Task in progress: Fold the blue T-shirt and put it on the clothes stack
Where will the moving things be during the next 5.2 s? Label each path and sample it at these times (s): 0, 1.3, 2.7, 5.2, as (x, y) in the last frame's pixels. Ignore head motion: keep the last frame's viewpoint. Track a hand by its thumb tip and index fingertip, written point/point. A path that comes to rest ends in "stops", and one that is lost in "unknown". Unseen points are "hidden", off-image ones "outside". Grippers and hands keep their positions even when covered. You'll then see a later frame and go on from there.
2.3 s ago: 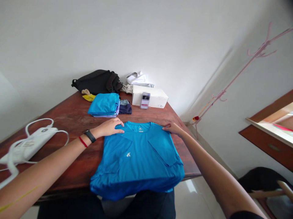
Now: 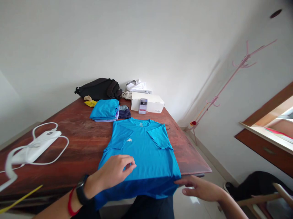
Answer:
blue T-shirt: (139, 157) (136, 158) (133, 155) (151, 176)
left hand: (136, 165)/(134, 170) (150, 145)/(148, 151) (147, 141)/(143, 149) (89, 162)/(92, 157)
right hand: (184, 192)/(175, 183) (158, 160)/(152, 157) (155, 139)/(152, 137) (240, 173)/(236, 173)

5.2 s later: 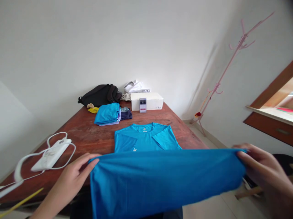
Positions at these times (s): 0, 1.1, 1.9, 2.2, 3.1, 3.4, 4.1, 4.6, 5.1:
blue T-shirt: (153, 167) (145, 149) (145, 148) (145, 149) (147, 156) (148, 154) (144, 169) (146, 157) (142, 150)
left hand: (97, 162)/(99, 158) (114, 138)/(109, 135) (112, 169)/(109, 169) (105, 172)/(101, 172) unknown
right hand: (238, 154)/(236, 155) (175, 128)/(177, 129) (192, 153)/(189, 146) (194, 155)/(192, 154) (201, 166)/(197, 160) (200, 166)/(193, 157) unknown

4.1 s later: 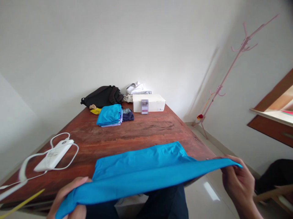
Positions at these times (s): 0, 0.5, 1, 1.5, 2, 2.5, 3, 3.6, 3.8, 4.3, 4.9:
blue T-shirt: (146, 172) (148, 160) (144, 152) (144, 152) (143, 151) (144, 150) (145, 151) (143, 151) (142, 148) (141, 150) (139, 149)
left hand: (84, 194)/(86, 180) (113, 132)/(113, 133) (116, 125)/(114, 126) (114, 124)/(113, 124) (112, 122)/(112, 124) (112, 122)/(111, 123) (113, 127)/(111, 125) (108, 128)/(111, 127) (108, 133)/(114, 129) (110, 130)/(115, 130) (105, 130)/(108, 131)

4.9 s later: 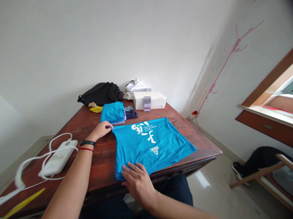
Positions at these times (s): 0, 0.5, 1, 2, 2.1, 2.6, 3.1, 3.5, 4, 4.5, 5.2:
blue T-shirt: (149, 145) (149, 146) (149, 145) (157, 145) (161, 147) (171, 146) (169, 147) (168, 148) (168, 148) (163, 144) (153, 147)
left hand: (111, 128)/(113, 129) (112, 128)/(115, 128) (111, 129)/(116, 127) (116, 131)/(116, 132) (119, 131)/(119, 131) (154, 119)/(154, 118) (155, 122)/(156, 120) (155, 121)/(154, 122) (153, 129)/(147, 128) (141, 146)/(141, 141) (153, 136)/(150, 129)
right hand: (122, 184)/(119, 172) (122, 186)/(121, 166) (116, 185)/(115, 176) (164, 154)/(159, 158) (176, 155)/(170, 157) (199, 140)/(196, 139) (192, 137)/(192, 137) (188, 138)/(191, 135) (189, 140)/(194, 143) (176, 126)/(178, 126) (150, 135)/(150, 128)

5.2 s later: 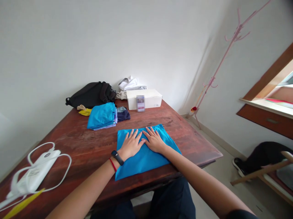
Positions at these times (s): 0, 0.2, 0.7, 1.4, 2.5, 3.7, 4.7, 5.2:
right hand: (142, 140)/(142, 131) (146, 137)/(147, 129) (145, 138)/(147, 129) (151, 133)/(150, 126) (162, 121)/(160, 123) (161, 121)/(159, 124) (163, 119)/(161, 122) (163, 120)/(161, 122)

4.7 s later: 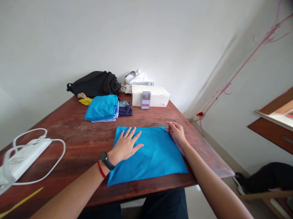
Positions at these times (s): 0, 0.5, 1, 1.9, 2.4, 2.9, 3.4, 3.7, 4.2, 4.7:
left hand: (143, 145)/(142, 132) (143, 145)/(142, 133) (143, 145)/(142, 132) (142, 145)/(142, 133) (143, 145)/(142, 133) (142, 145)/(142, 133) (128, 131)/(127, 124) (122, 130)/(121, 125) (122, 131)/(121, 129) (119, 132)/(120, 130)
right hand: (169, 122)/(166, 124) (169, 122)/(166, 124) (169, 123)/(166, 124) (169, 122)/(166, 124) (169, 123)/(166, 125) (168, 123)/(166, 124) (168, 124)/(166, 125) (170, 125)/(167, 127) (175, 174)/(171, 161) (179, 156)/(171, 151)

